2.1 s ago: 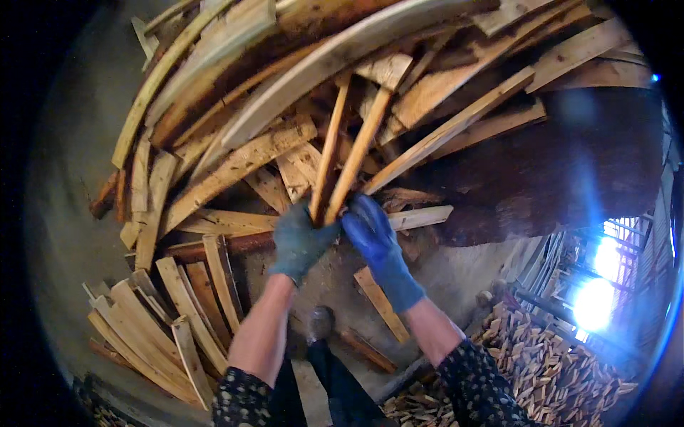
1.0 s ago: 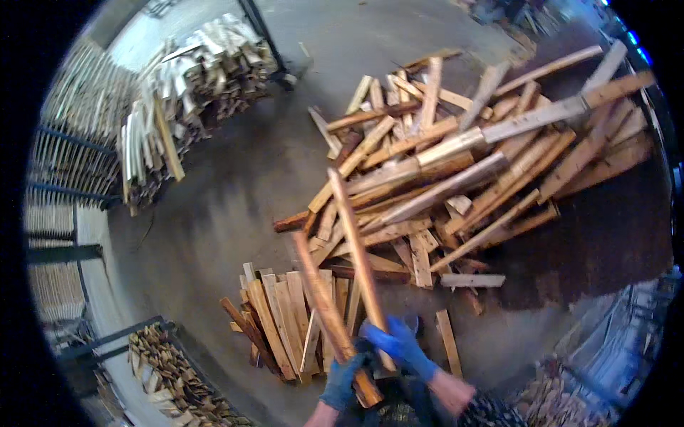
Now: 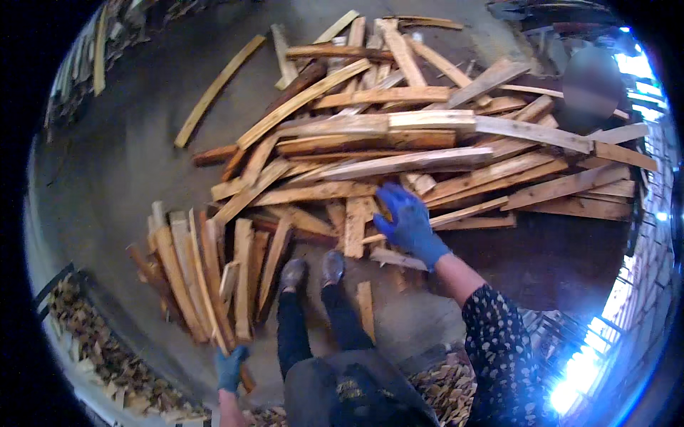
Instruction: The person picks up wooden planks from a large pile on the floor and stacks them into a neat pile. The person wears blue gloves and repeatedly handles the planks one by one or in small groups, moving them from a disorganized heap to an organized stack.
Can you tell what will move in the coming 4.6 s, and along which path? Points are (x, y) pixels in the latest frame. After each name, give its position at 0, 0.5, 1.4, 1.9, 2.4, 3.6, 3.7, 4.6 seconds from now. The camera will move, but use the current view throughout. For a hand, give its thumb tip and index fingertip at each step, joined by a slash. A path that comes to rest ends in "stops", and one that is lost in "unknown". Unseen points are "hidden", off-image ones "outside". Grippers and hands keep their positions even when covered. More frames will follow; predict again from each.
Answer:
orange bark-edged plank: (217, 299) (245, 260) stops
pair of pale planks with bark sides: (374, 128) (376, 127) (355, 127) (335, 170) (299, 264) (209, 278) stops
pair of tan and reddish planks: hidden (352, 142) (352, 142) (352, 142) (352, 142) (337, 150) (342, 154) (309, 269)
thin whitish slat: hidden hidden hidden hidden (346, 170) (333, 162) (348, 171) (318, 244)
left hand: (241, 349)/(235, 340) (265, 305)/(264, 298) (246, 307)/(216, 301) (346, 259)/(342, 241) (300, 266)/(302, 259) (304, 282)/(296, 269) (318, 275)/(313, 262) (305, 256)/(310, 253)
right hand: (379, 214)/(382, 191) (376, 139)/(368, 114) (405, 138)/(393, 105) (398, 199)/(394, 178) (340, 318)/(336, 291) (383, 172)/(368, 143) (369, 186)/(360, 158) (340, 299)/(336, 281)

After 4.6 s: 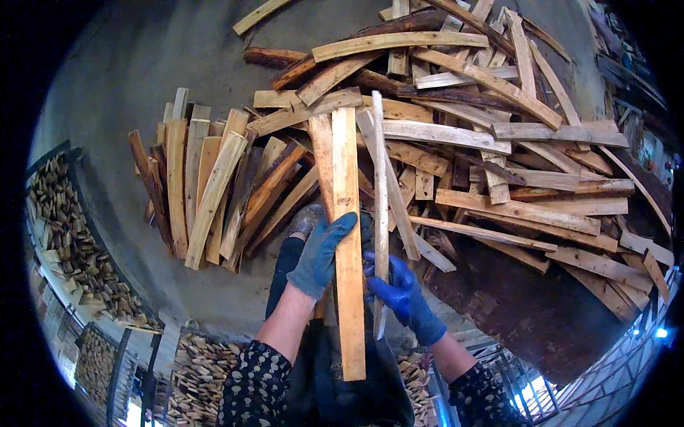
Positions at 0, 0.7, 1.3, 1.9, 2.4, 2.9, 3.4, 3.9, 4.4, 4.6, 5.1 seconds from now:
pair of tan and reddish planks: (342, 230) (317, 187) outside (274, 34) stops
thin whitish slat: (381, 213) (342, 173) (472, 192) (331, 184) (390, 104) hidden hidden hidden hidden hidden hidden
pale curved plank: (391, 187) (391, 187) (391, 187) (387, 172) (400, 214) (377, 174) (264, 126) (271, 1) (232, 20) stops
whitish flat plank: (444, 135) (444, 135) (444, 135) (444, 135) (444, 135) (444, 135) (442, 106) hidden hidden hidden hidden
tan knotty plank: (411, 156) (411, 156) (411, 156) (411, 156) (411, 156) (411, 156) (411, 156) (411, 156) (358, 135) (356, 137) (374, 157)
light tan plank: (302, 112) (302, 112) (302, 112) (302, 112) (302, 112) (302, 112) (302, 112) (302, 112) (302, 112) (328, 104) (311, 119)
left hand: (353, 219)/(355, 214) (346, 214)/(319, 186) (373, 103)/(369, 79) (324, 193)/(331, 190) (367, 126)/(366, 125) (376, 235)/(374, 227) (286, 174)/(279, 164) (298, 123)/(291, 108) (359, 134)/(368, 134) (362, 145)/(371, 145) (392, 159)/(409, 162)
right hand: (370, 280)/(371, 256) (315, 259)/(334, 231) (412, 227)/(403, 205) (394, 225)/(408, 207) (392, 251)/(395, 240) (390, 193)/(387, 182) (439, 111)/(436, 114) (390, 145)/(396, 120) (395, 147)/(395, 120) (357, 112)/(352, 85) (365, 137)/(365, 115)

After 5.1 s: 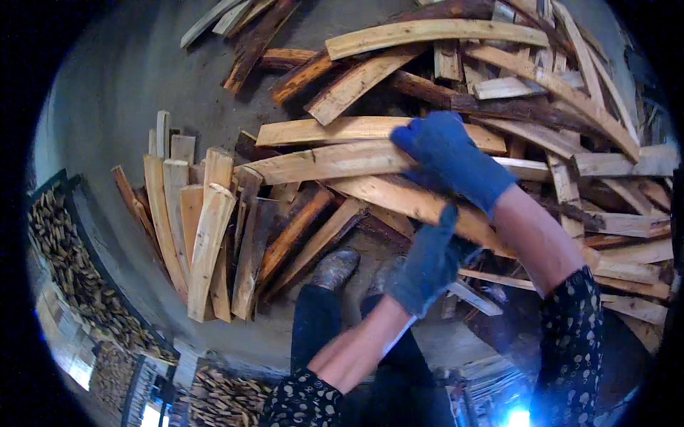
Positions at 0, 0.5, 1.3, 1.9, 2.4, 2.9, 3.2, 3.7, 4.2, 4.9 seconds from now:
tan knotty plank: (427, 208) (425, 339) (213, 237) (197, 230) stops
light tan plank: (331, 161) (400, 328) (222, 206) stops
golden flat plank: (369, 130) (369, 130) (369, 130) (405, 148) (271, 321) (219, 287) stops
wide tan board: (371, 195) (371, 195) (371, 195) (371, 195) (371, 195) (353, 170) (358, 176) (356, 180) (382, 202) (304, 91)
left hand: (451, 209)/(471, 209) (443, 405)/(445, 382) (202, 289)/(185, 273) (228, 288)/(194, 261) (218, 329)/(237, 301) (211, 309)/(225, 295) (296, 252)/(301, 235) (322, 134)/(324, 133) (353, 174)/(349, 166) (151, 47)/outside
right hand: (409, 171)/(408, 140) (506, 415)/(531, 373) (297, 290)/(312, 260) (437, 175)/(432, 133) (407, 248)/(413, 199) (378, 195)/(386, 172) (386, 216)/(401, 192) (384, 212)/(391, 198) (403, 251)/(420, 219) (409, 244)/(426, 211)

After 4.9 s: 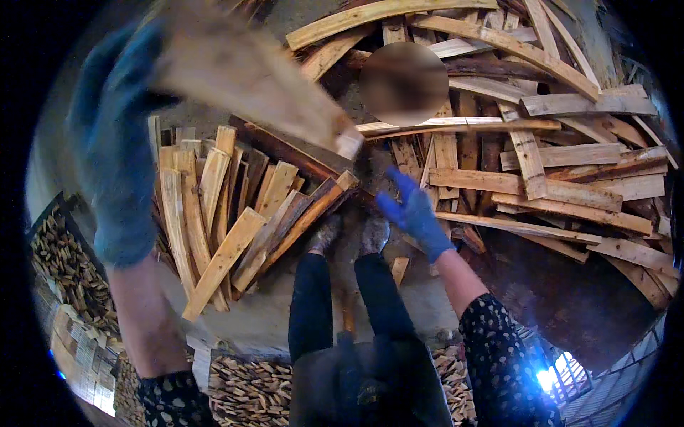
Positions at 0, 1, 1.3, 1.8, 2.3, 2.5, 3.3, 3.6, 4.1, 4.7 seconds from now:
wide tan board: (251, 80) (153, 147) (65, 187) (250, 198) (349, 275) (369, 317) (398, 319) (413, 318) stops
dark reddish bark plank: (305, 163) (390, 278) (234, 276) (234, 253) stops
tapered plank with orange bark edge: (518, 227) (518, 227) (518, 227) (518, 227) (518, 227) (518, 227) (518, 227) (518, 227) (518, 227) (561, 211)
narrow orange-brown plank: hidden (578, 197) (578, 197) (578, 197) (578, 197) (578, 197) (578, 197) (578, 197) (578, 197) (598, 184)
left hand: (152, 70)/(153, 35) (82, 193)/(86, 173) unknown
right hand: (378, 198)/(390, 167) (426, 365)/(419, 356) (256, 388)/(251, 371) (360, 340)/(339, 291) (359, 318)/(341, 282) (378, 343)/(364, 317) (384, 351)/(381, 344) (408, 336)/(400, 329) (551, 228)/(551, 222) (584, 213)/(584, 205)

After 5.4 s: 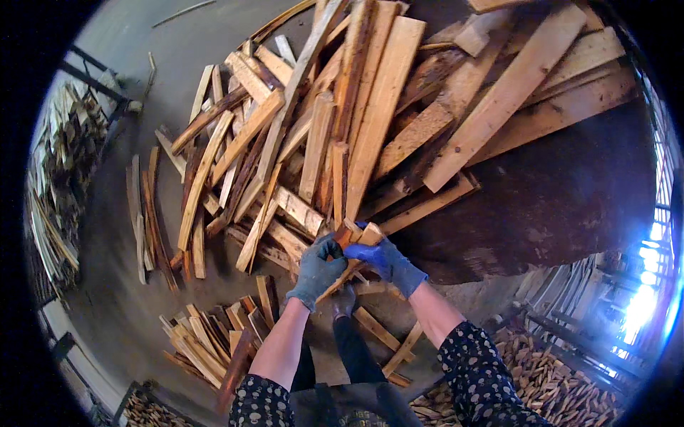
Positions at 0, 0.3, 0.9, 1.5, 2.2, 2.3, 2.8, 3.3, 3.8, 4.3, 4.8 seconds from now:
tapered plank with orange bark edge: (351, 262) (346, 271) (222, 310) (218, 341) (211, 353) (218, 355) (231, 354) (234, 355) (249, 358) (259, 360) (236, 350)
narrow orange-brown plank: (340, 187) (312, 232) (305, 275) (275, 308) (275, 281) (279, 290) hidden hidden hidden hidden hidden
narrow brown wood strip: hidden hidden (231, 266) (231, 266) (233, 276) (228, 281) hidden hidden hidden hidden hidden
thin orange splinter: (263, 213) (263, 213) (263, 213) (263, 213) (263, 213) (263, 213) (252, 230) hidden hidden hidden hidden
long grey plank: (299, 80) (299, 80) (299, 80) (299, 80) (299, 80) (299, 80) (299, 80) (299, 80) (321, 76) (314, 92) (246, 188)
greyish beige plank: hidden hidden (244, 197) (244, 197) (244, 197) (244, 197) (244, 197) (244, 197) (268, 178) (271, 215) (115, 185)
left hand: (346, 260)/(341, 248) (324, 285)/(317, 273) (203, 319)/(199, 310) (201, 352)/(198, 340) (183, 372)/(181, 363) (201, 374)/(198, 367) (218, 375)/(212, 369) (222, 375)/(216, 368) (235, 376)/(232, 366) (249, 382)/(245, 371) (214, 369)/(211, 364)
right hand: (349, 253)/(345, 235) (339, 273)/(328, 245) (306, 278)/(326, 250) (287, 312)/(293, 287) (290, 305)/(294, 295) (290, 316)/(294, 306) (268, 219)/(270, 208) (254, 231)/(259, 233) (294, 156)/(272, 143) (287, 181)/(286, 184) (126, 225)/(108, 199)

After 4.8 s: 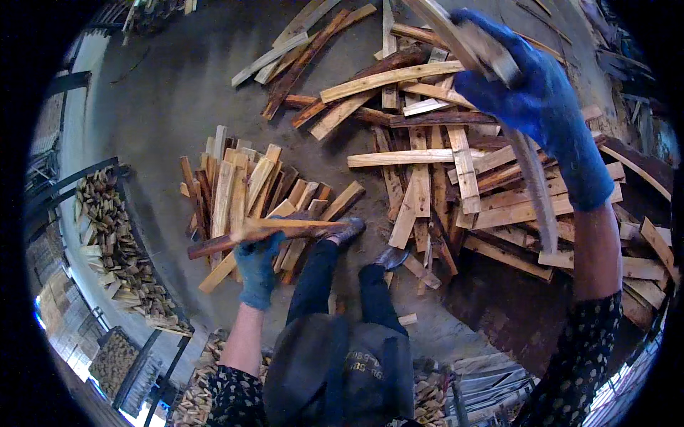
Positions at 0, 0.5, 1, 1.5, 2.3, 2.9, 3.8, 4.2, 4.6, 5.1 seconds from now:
tapered plank with orange bark edge: (291, 227) (298, 237) (291, 258) (294, 228) (308, 58) stops
long grey plank: (529, 176) (395, 228) (394, 301) (409, 298) (262, 62) stops
greyish beige plank: (465, 37) (419, 240) (393, 309) (334, 224) (317, 210) (306, 54) (284, 58) stops
short speckled pale plank: (464, 165) (464, 165) (464, 165) (464, 165) (464, 165) (460, 169) (470, 193) stops
beige grained plank: (509, 166) (509, 166) (509, 166) (509, 166) (509, 166) (509, 166) (464, 195) (481, 238) (463, 320) (308, 254)
long broad light-orange plank: (545, 207) (545, 207) (545, 207) (545, 207) (545, 207) (545, 207) (526, 233) (506, 277) (493, 343) (356, 276)
left hand: (279, 235)/(276, 227) (233, 255)/(233, 255) (228, 290)/(230, 288) (238, 221)/(238, 226) (267, 231)/(285, 221) (320, 147)/(320, 136) (419, 261)/(418, 251) (414, 291)/(412, 290) (429, 319)/(424, 317) (295, 252)/(294, 242)
right hand: (467, 83)/(464, 41) (384, 247)/(387, 210) (403, 335)/(402, 299) (377, 294)/(379, 257) (261, 280)/(231, 264) (444, 198)/(449, 197) (458, 274)/(455, 268) (406, 317)/(423, 294) (389, 364)/(403, 337) (390, 344)/(403, 319)

